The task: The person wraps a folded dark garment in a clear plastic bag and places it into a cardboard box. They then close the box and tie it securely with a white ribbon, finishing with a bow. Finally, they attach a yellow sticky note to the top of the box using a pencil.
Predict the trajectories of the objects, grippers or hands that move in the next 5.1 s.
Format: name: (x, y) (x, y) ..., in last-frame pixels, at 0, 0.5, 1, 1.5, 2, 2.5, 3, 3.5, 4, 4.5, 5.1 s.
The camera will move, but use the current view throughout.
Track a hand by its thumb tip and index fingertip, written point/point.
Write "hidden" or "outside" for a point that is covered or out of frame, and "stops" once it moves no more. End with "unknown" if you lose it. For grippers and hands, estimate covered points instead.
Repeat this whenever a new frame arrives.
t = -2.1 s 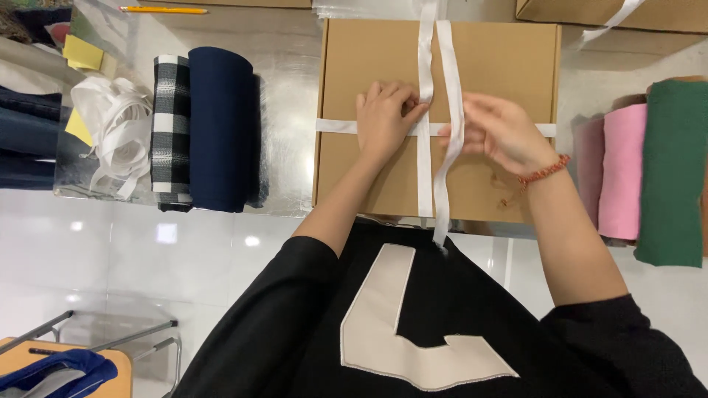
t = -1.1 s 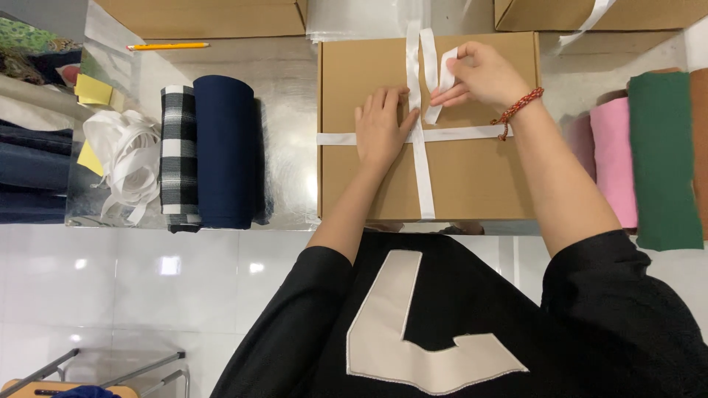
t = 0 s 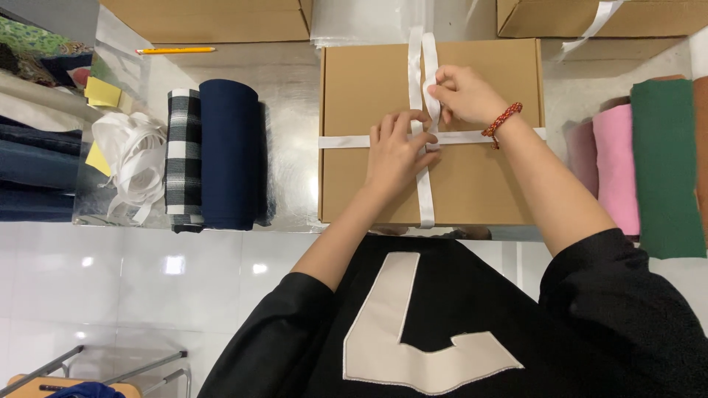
white ribbon: (424, 138) (430, 136) (434, 134) (436, 142) (431, 148) (419, 161) (435, 159) (433, 146) (431, 138) stops
left hand: (435, 152)/(431, 145) (432, 146)/(429, 148) (430, 186)/(419, 152) (425, 195)/(410, 166) (425, 195)/(414, 193) (422, 226)/(404, 212) (405, 191)/(402, 186) (400, 171)/(407, 161) (419, 118)/(414, 111) (440, 68)/(429, 60) (442, 160)/(432, 159)
right hand: (430, 88)/(437, 97) (460, 125)/(452, 98) (448, 170)/(448, 172) (452, 245)/(450, 242) (458, 222)/(455, 213) (421, 128)/(409, 127) (436, 211)/(419, 207) (431, 188)/(417, 185) (429, 168)/(422, 157) (424, 72)/(431, 81) (422, 69)/(414, 69)

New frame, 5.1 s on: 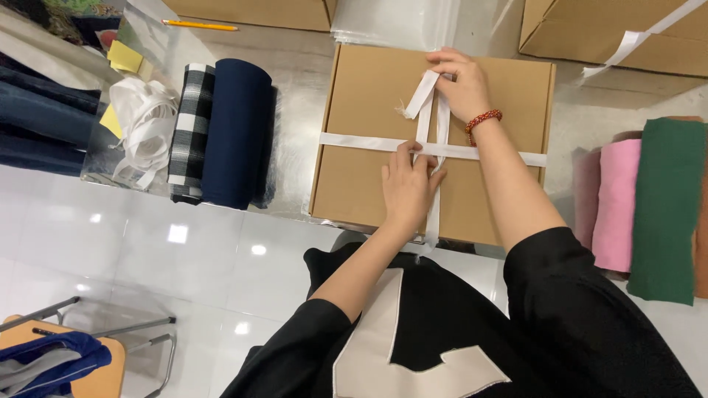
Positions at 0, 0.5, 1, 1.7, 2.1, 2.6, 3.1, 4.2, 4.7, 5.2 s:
white ribbon: (431, 148) (434, 141) (433, 136) (424, 137) (423, 151) (421, 150) (413, 166) (418, 168) (415, 165) (413, 163)
left hand: (439, 169)/(429, 166) (452, 152)/(447, 164) (441, 152)/(433, 162) (412, 142)/(410, 142) (401, 161)/(418, 152) (402, 156)/(412, 149) (392, 168)/(386, 172) (425, 159)/(426, 161) (417, 169)/(429, 159) (424, 172)/(434, 164)
right hand: (432, 74)/(424, 74) (433, 63)/(426, 59) (436, 53)/(429, 51) (502, 77)/(490, 96) (475, 184)/(467, 188) (454, 184)/(459, 185) (473, 195)/(470, 201) (431, 158)/(424, 163) (419, 167)/(414, 155) (418, 173)/(413, 154)

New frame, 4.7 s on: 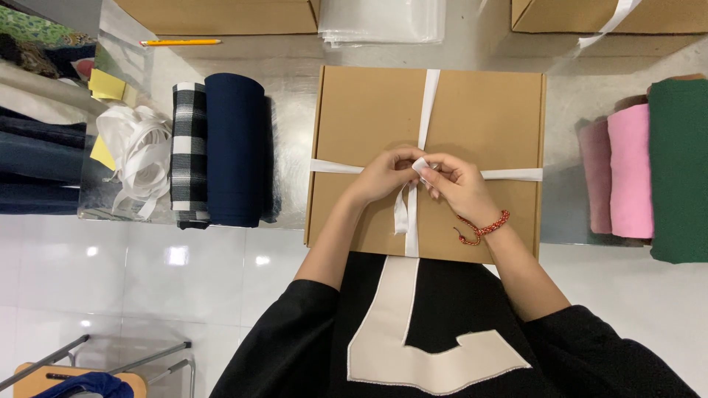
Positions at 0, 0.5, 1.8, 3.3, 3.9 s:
left hand: (422, 173)/(433, 162) (431, 177)/(439, 167) (424, 178)/(434, 173) (393, 197)/(394, 190) (411, 172)/(418, 163)
right hand: (424, 172)/(418, 160) (423, 177)/(416, 159) (447, 170)/(459, 147) (458, 159)/(457, 154) (440, 162)/(441, 150)

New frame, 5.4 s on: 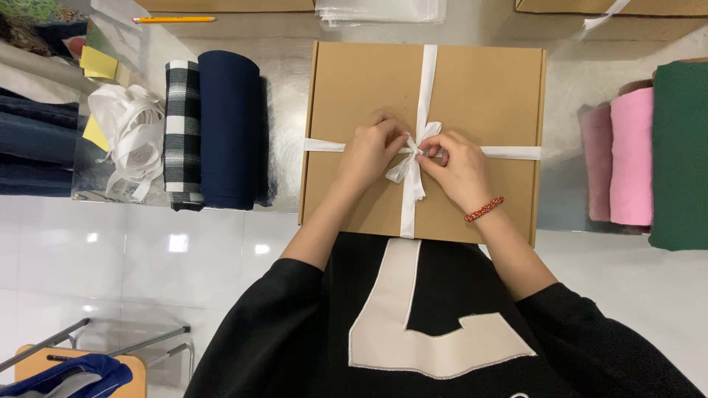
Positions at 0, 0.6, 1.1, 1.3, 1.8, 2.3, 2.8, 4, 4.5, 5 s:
left hand: (404, 142)/(403, 138) (414, 144)/(418, 117) (393, 139)/(397, 129) (393, 146)/(405, 135) (414, 165)/(427, 136) (411, 156)/(416, 140) (402, 158)/(409, 144) (425, 135)/(421, 131) (409, 151)/(402, 142) (390, 165)/(392, 150)
right hand: (420, 159)/(422, 150) (408, 177)/(407, 169) (433, 175)/(430, 162) (434, 168)/(431, 155) (429, 169)/(426, 156) (433, 180)/(429, 171) (451, 132)/(451, 122) (431, 177)/(424, 174) (434, 147)/(432, 141) (417, 149)/(418, 141)

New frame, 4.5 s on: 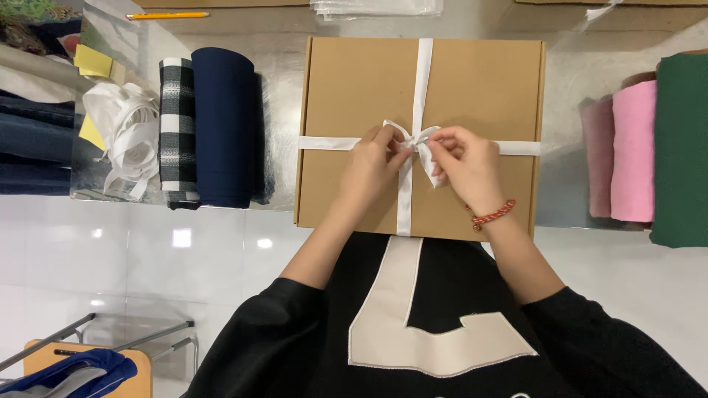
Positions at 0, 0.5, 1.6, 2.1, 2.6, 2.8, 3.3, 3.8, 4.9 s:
white ribbon: (414, 143) (410, 145) (417, 152) (416, 153) (408, 153) (405, 154) (408, 155) (417, 150) (417, 149)
left hand: (408, 150)/(400, 142) (389, 164)/(390, 150) (385, 148)/(388, 148) (382, 150)/(384, 150) (407, 168)/(394, 159) (396, 167)/(391, 160) (380, 179)/(375, 172) (411, 156)/(412, 146) (412, 155)/(411, 150)
right hand: (432, 146)/(430, 140) (415, 149)/(417, 140) (454, 141)/(454, 140) (463, 141)/(463, 137) (411, 154)/(409, 147) (411, 156)/(408, 150) (415, 157)/(410, 150) (435, 164)/(443, 158) (438, 187)/(441, 184)

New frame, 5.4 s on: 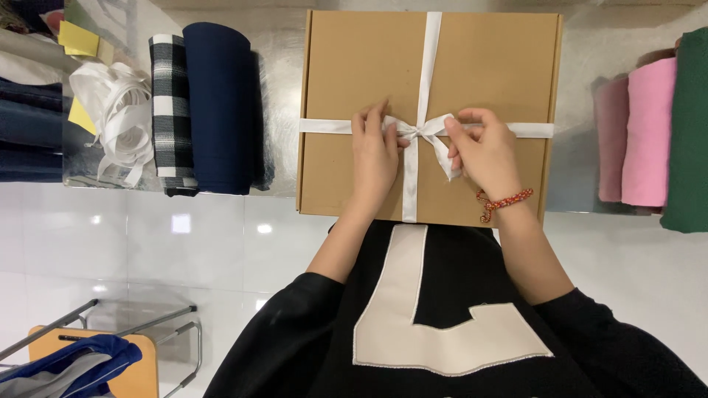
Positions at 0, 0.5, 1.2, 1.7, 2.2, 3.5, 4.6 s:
flat brown cardboard box: (427, 119) (427, 119) (427, 119) (432, 124) (419, 81) (435, 60) (435, 60)
white ribbon: (418, 132) (420, 133) (417, 134) (403, 87) stops
yellow pencil: hidden hidden hidden hidden hidden (134, 1) outside
yellow sticky note pad: (81, 116) (81, 116) (81, 116) (81, 116) (81, 116) (71, 110) outside
left hand: (389, 128)/(386, 105) (388, 127)/(387, 130) (373, 128)/(372, 129) (301, 142)/(289, 130) (288, 104)/(294, 102) (66, 125)/(60, 127) (2, 106)/outside
right hand: (448, 122)/(458, 120) (445, 124)/(445, 127) (450, 121)/(454, 119) (530, 94)/(559, 73) (506, 36)/(540, 11) (170, 28)/outside outside

